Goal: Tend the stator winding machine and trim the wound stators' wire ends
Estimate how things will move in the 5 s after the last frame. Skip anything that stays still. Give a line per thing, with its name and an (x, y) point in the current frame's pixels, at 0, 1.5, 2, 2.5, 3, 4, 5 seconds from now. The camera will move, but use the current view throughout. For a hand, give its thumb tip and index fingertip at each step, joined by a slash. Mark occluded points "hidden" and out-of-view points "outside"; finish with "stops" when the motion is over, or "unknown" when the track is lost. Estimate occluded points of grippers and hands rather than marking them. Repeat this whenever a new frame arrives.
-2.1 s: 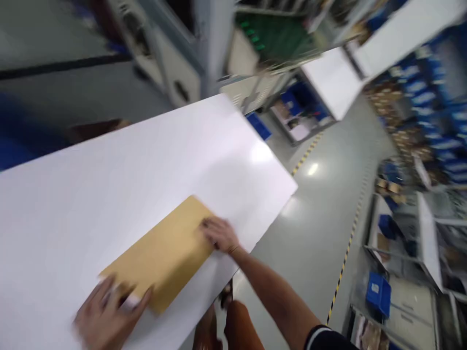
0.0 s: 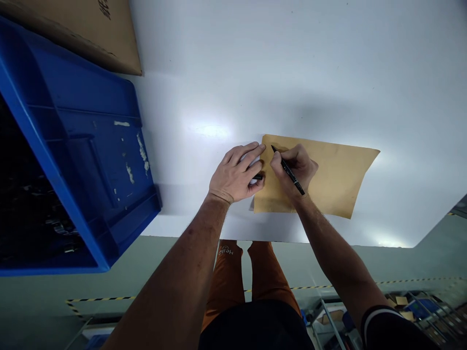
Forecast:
black marker pen: (288, 170) (292, 175) (298, 175) (297, 175) (287, 188) (291, 186) (284, 201)
left hand: (260, 174)/(261, 167) (259, 174)/(261, 169) (259, 174)/(260, 169) (260, 174)/(261, 169) (267, 186)/(259, 171) stops
right hand: (277, 151)/(283, 164) (280, 158)/(286, 170) (286, 158)/(293, 170) (286, 158)/(292, 170) (276, 170)/(282, 183) (282, 168)/(287, 180) (270, 186)/(277, 197)

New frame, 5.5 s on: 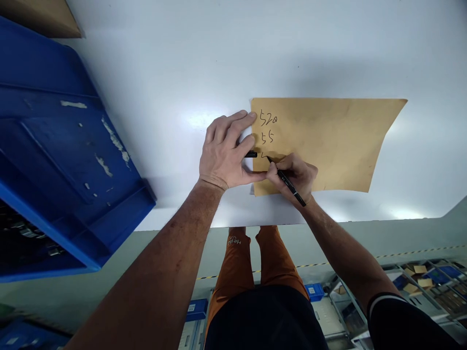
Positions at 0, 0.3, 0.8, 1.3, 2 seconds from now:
black marker pen: (287, 182) (286, 184) (290, 186) (292, 176) (287, 166)
left hand: (268, 168)/(255, 146) (269, 170)/(255, 146) (268, 170)/(254, 147) (257, 160)/(253, 147) (255, 156)/(253, 147)
right hand: (271, 164)/(280, 176) (269, 166)/(280, 178) (275, 165)/(284, 179) (270, 167)/(279, 175) (267, 149)/(271, 160)

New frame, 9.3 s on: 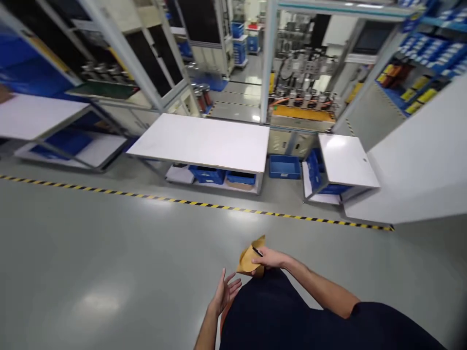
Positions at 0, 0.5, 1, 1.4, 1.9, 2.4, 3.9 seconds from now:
yellow-brown paper sheet: hidden (159, 218) (90, 188) (28, 153) outside outside outside
black marker pen: hidden (153, 222) (78, 159) (23, 122) outside outside outside
left hand: (223, 267)/(234, 271) (130, 243)/(161, 228) (67, 180)/(93, 183) outside/(14, 172) outside outside outside

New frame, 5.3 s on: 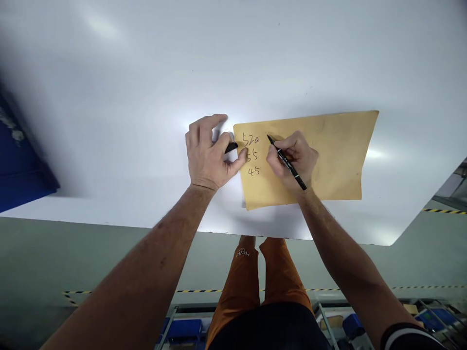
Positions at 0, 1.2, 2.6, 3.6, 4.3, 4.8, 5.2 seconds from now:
black marker pen: (287, 162) (280, 159) (292, 183) (302, 178) (298, 175) (301, 181) (301, 182)
left hand: (245, 150)/(229, 147) (246, 148)/(232, 144) (257, 165)/(242, 148) (256, 164)/(236, 150) (254, 165)/(233, 151) (255, 172)/(233, 151) (252, 168)/(238, 151)
right hand: (267, 145)/(279, 154) (265, 144)/(276, 157) (277, 169)/(287, 180) (284, 165)/(295, 173) (283, 164)/(293, 175) (284, 168)/(296, 179) (284, 170)/(295, 180)

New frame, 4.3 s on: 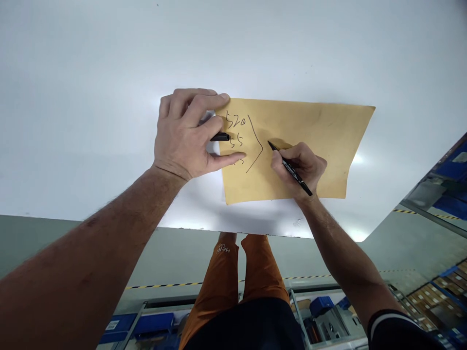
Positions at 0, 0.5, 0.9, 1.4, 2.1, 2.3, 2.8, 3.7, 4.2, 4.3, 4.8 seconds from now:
black marker pen: (290, 168) (292, 175) (292, 176) (296, 180) (296, 173) (296, 171) (298, 179) (309, 172) (305, 173) (305, 176) (314, 179)
right hand: (275, 155)/(285, 168) (276, 160)/(287, 172) (276, 162)/(286, 174) (278, 162)/(290, 175) (281, 156)/(291, 169) (282, 155)/(292, 169) (282, 160)/(293, 173) (295, 154)/(304, 169) (291, 155)/(301, 170) (291, 158)/(301, 173) (299, 159)/(308, 174)

